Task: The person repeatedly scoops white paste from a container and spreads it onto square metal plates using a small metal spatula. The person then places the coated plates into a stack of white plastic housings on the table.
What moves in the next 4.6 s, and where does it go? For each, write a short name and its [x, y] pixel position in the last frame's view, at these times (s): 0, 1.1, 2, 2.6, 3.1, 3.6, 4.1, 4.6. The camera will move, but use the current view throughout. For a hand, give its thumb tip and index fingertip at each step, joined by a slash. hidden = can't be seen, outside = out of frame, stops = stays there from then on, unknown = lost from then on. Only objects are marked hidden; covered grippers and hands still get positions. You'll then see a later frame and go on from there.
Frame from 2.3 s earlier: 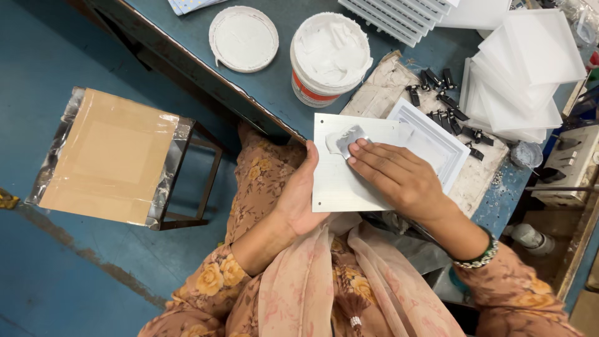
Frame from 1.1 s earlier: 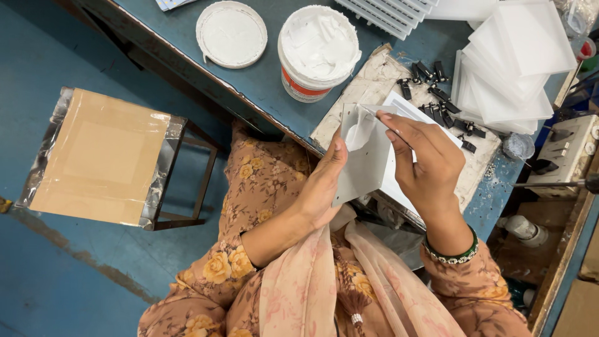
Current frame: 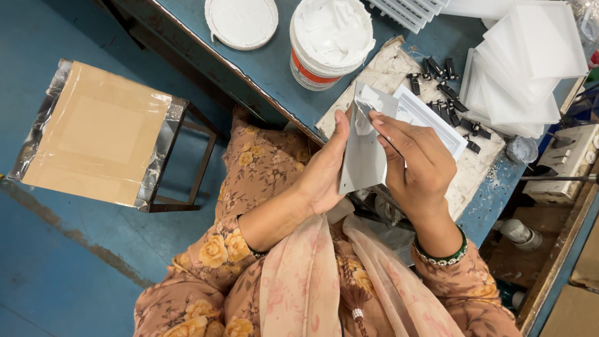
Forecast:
square metal LED plate: [367, 140] [366, 115] [362, 123] [287, 116] [266, 133] [276, 137] [285, 136] [281, 137]
small metal spatula: [369, 112] [376, 164] [380, 99] [387, 16] [365, 42] [403, 38] [384, 31] [366, 48]
left hand: [337, 113]/[378, 114] [332, 88]/[373, 79] [311, 103]/[353, 100] [236, 104]/[279, 88] [216, 123]/[256, 107] [231, 124]/[266, 110] [240, 121]/[276, 109] [238, 121]/[275, 109]
right hand: [381, 133]/[379, 121] [400, 186]/[390, 175] [394, 128]/[382, 116] [410, 31]/[398, 23] [401, 29]/[373, 34] [407, 37]/[404, 28] [394, 28]/[388, 20] [381, 40]/[368, 41]

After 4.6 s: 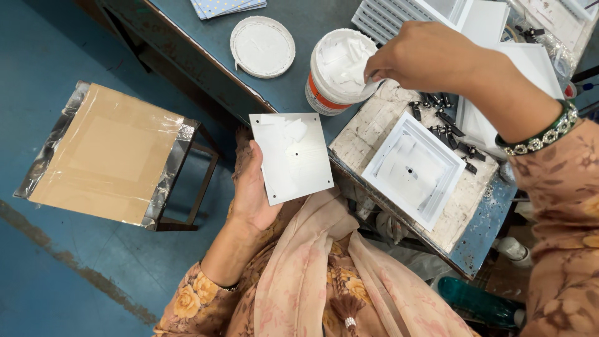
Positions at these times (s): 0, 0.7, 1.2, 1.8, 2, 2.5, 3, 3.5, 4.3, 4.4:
square metal LED plate: [292, 157] [315, 149] [314, 150] [325, 154] [326, 152] [319, 131] [336, 131] [335, 134] [349, 144] [352, 145]
small metal spatula: [372, 79] [372, 51] [346, 131] [348, 138] [350, 150] [350, 174] [350, 155] [368, 155] [362, 138] [375, 115]
left hand: [252, 142]/[286, 131] [274, 134]/[309, 126] [272, 139]/[308, 128] [286, 145]/[316, 130] [288, 143]/[317, 127] [277, 123]/[308, 104] [298, 132]/[318, 102] [295, 129]/[325, 108] [313, 137]/[334, 112] [318, 138]/[340, 117]
right hand: [385, 72]/[373, 73] [391, 48]/[381, 44] [365, 136]/[356, 125] [365, 154]/[354, 147] [368, 166]/[357, 160] [371, 193]/[357, 187] [374, 175]/[359, 168] [391, 166]/[384, 163] [391, 144]/[381, 143] [400, 128]/[393, 125]

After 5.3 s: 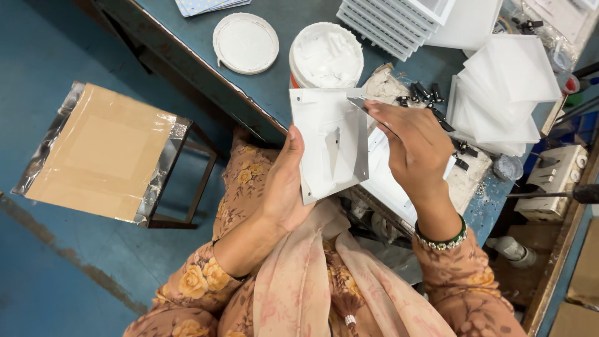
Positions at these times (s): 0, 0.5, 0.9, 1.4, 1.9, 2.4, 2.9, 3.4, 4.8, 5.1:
square metal LED plate: [330, 141] [328, 147] [332, 148] [321, 143] [240, 125] [238, 135] [234, 134] [277, 136] [306, 138] [308, 139]
small metal spatula: [361, 105] [349, 125] [365, 120] [353, 161] [372, 123] [373, 65] [364, 68] [364, 49] [351, 103] [352, 98]
left hand: [291, 131]/[319, 108] [287, 134]/[317, 115] [292, 131]/[324, 116] [284, 126]/[312, 113] [179, 117]/[227, 97] [185, 130]/[224, 110] [180, 131]/[219, 111] [225, 124]/[266, 112] [260, 134]/[284, 108] [262, 132]/[287, 108]
right hand: [383, 118]/[376, 111] [368, 146]/[355, 141] [387, 136]/[382, 129] [381, 165]/[371, 164] [393, 129]/[380, 127] [378, 70]/[382, 67] [364, 62]/[377, 57] [379, 44]/[373, 35] [381, 114]/[368, 110] [388, 113]/[368, 107]

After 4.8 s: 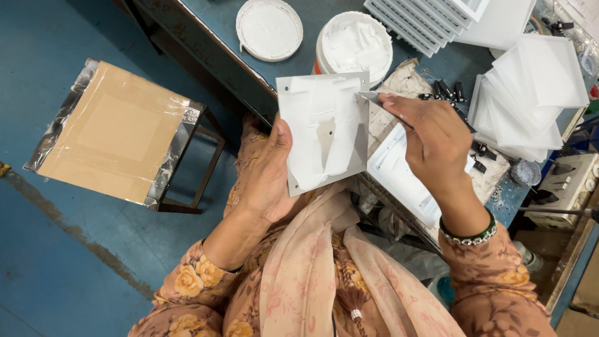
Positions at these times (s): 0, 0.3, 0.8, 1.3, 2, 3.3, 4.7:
square metal LED plate: [325, 131] [327, 132] [319, 117] [322, 116] [338, 107] [323, 89] [362, 122]
small metal spatula: [374, 98] [376, 92] [367, 141] [396, 102] [410, 109] [376, 151] [381, 100]
left hand: [281, 124]/[304, 99] [282, 122]/[306, 98] [272, 104]/[305, 87] [277, 100]/[308, 86] [296, 93]/[322, 70] [274, 75]/[303, 53] [326, 115]/[340, 93]
right hand: [405, 111]/[393, 106] [412, 110]/[393, 103] [397, 160]/[377, 153] [424, 114]/[412, 110] [441, 126]/[429, 116] [404, 164]/[392, 164] [408, 116]/[397, 112]

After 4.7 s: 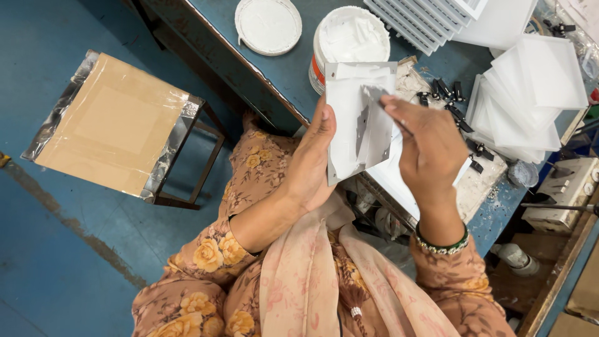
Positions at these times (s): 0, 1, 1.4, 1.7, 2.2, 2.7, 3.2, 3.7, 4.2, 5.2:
square metal LED plate: [359, 119] [347, 114] [342, 115] [348, 115] [345, 111] [335, 105] [354, 110] [367, 112] [435, 117] [441, 162]
small metal spatula: [377, 95] [365, 153] [351, 148] [375, 145] [362, 175] [379, 174] [376, 170] [414, 186] [487, 238] [495, 240]
left hand: [323, 110]/[338, 89] [309, 100]/[336, 76] [305, 102]/[326, 77] [312, 98]/[336, 77] [308, 92]/[336, 77] [294, 91]/[329, 77] [320, 101]/[347, 81] [330, 101]/[361, 87] [453, 113]/[472, 95] [451, 156]/[458, 157]
right hand: [404, 112]/[393, 108] [399, 165]/[381, 163] [378, 175]/[357, 166] [402, 161]/[392, 156] [391, 194]/[377, 189] [404, 190]/[390, 187] [398, 195]/[388, 189] [435, 210]/[428, 206] [490, 240]/[492, 236] [497, 246]/[498, 244]

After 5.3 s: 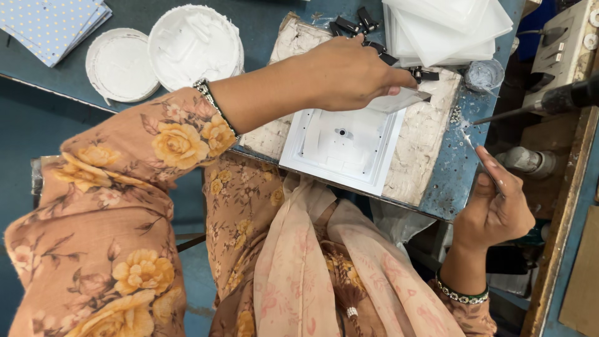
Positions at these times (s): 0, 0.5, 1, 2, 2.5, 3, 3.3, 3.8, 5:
square metal LED plate: [393, 98] [375, 105] [351, 129] [338, 125] [321, 95] outside outside hidden hidden
small metal spatula: [481, 160] [481, 161] [458, 156] [427, 150] [419, 155] [414, 166] [415, 188] [417, 176] [442, 141]
white square plastic housing: [343, 138] [343, 138] [343, 138] [343, 138] [333, 95] outside outside hidden hidden
white square plastic housing: hidden hidden hidden hidden outside outside outside outside [387, 47]
left hand: [396, 91]/[410, 82] [399, 96]/[417, 81] [349, 148]/[363, 132] [283, 95]/[278, 105] [271, 88]/[258, 84] outside outside outside [330, 76]/[346, 39]
right hand: [483, 165]/[486, 160] [486, 167]/[489, 163] [460, 161]/[465, 154] [441, 151]/[438, 141] [431, 156]/[432, 145] [425, 169]/[427, 157] [428, 193]/[430, 180] [429, 179]/[430, 164] [451, 146]/[448, 142]

